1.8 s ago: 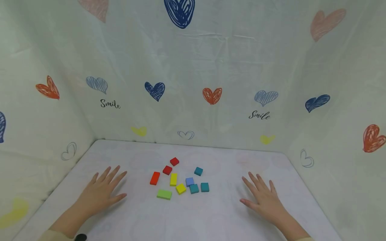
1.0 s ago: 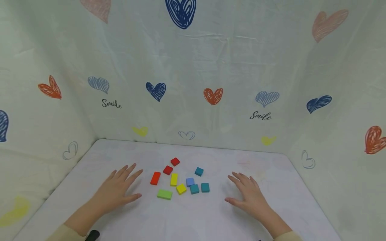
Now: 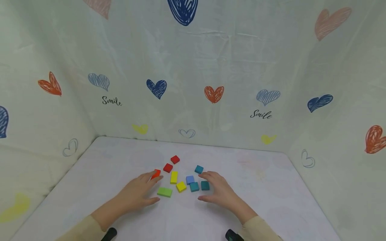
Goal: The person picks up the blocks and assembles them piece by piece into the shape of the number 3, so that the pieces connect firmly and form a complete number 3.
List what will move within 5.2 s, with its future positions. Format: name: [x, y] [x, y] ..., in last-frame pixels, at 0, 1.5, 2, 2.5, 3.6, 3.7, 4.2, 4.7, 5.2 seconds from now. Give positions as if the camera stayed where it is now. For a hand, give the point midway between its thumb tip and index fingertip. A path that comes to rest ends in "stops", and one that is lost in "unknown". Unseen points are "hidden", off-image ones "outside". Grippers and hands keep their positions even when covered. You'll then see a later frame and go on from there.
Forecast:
light green rectangular block: [165, 192] [164, 192] [164, 192] [165, 188] [189, 181] [191, 181] [206, 182] [218, 184] [231, 184]
yellow square block: [181, 187] [181, 186] [181, 187] [184, 185] [214, 185] [216, 184] [228, 185] [238, 187] [246, 187]
left hand: [157, 191] [156, 196] [155, 196] [157, 192] [182, 184] [185, 183] [200, 184] [212, 187] [225, 186]
right hand: [196, 188] [178, 189] [178, 189] [181, 187] [212, 188] [214, 188] [227, 188] [237, 190] [245, 191]

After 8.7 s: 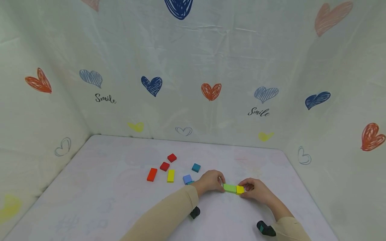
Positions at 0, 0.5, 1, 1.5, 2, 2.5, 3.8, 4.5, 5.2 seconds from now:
left hand: [223, 190] [223, 190] [224, 190] [224, 190] [222, 180] [210, 175] [183, 176] stops

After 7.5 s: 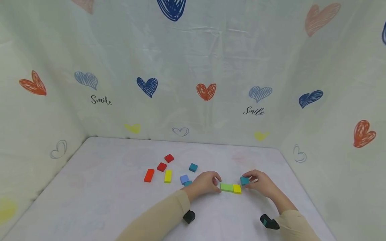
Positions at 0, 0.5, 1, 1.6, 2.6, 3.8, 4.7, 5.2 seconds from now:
right hand: [243, 184] [244, 185] [244, 186] [246, 186] [241, 184] [242, 183] [216, 173] [200, 172]

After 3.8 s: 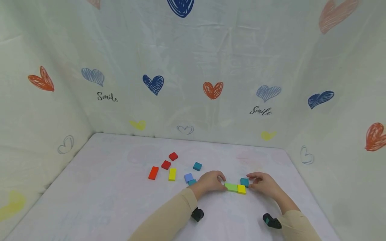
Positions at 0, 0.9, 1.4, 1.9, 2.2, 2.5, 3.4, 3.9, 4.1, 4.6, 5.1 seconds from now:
teal square block: [197, 166] [197, 166] [197, 166] [197, 167] [197, 167] [197, 167] [214, 172] [229, 178] [233, 181] [245, 186] [250, 195]
left hand: [225, 188] [202, 173] [189, 169] [186, 171] [187, 171] [187, 171] [202, 174] [215, 179] [220, 183] [224, 187] [224, 190]
right hand: [247, 183] [221, 173] [204, 171] [198, 169] [197, 169] [197, 169] [214, 174] [229, 180] [235, 184] [246, 190] [252, 198]

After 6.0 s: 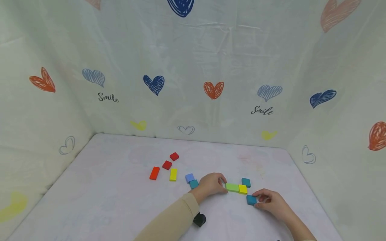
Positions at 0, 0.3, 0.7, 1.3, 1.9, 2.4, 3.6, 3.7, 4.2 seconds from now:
right hand: [253, 203] [252, 203] [251, 204] [250, 203] [250, 203] [250, 202] [245, 189] [242, 187] [221, 181]

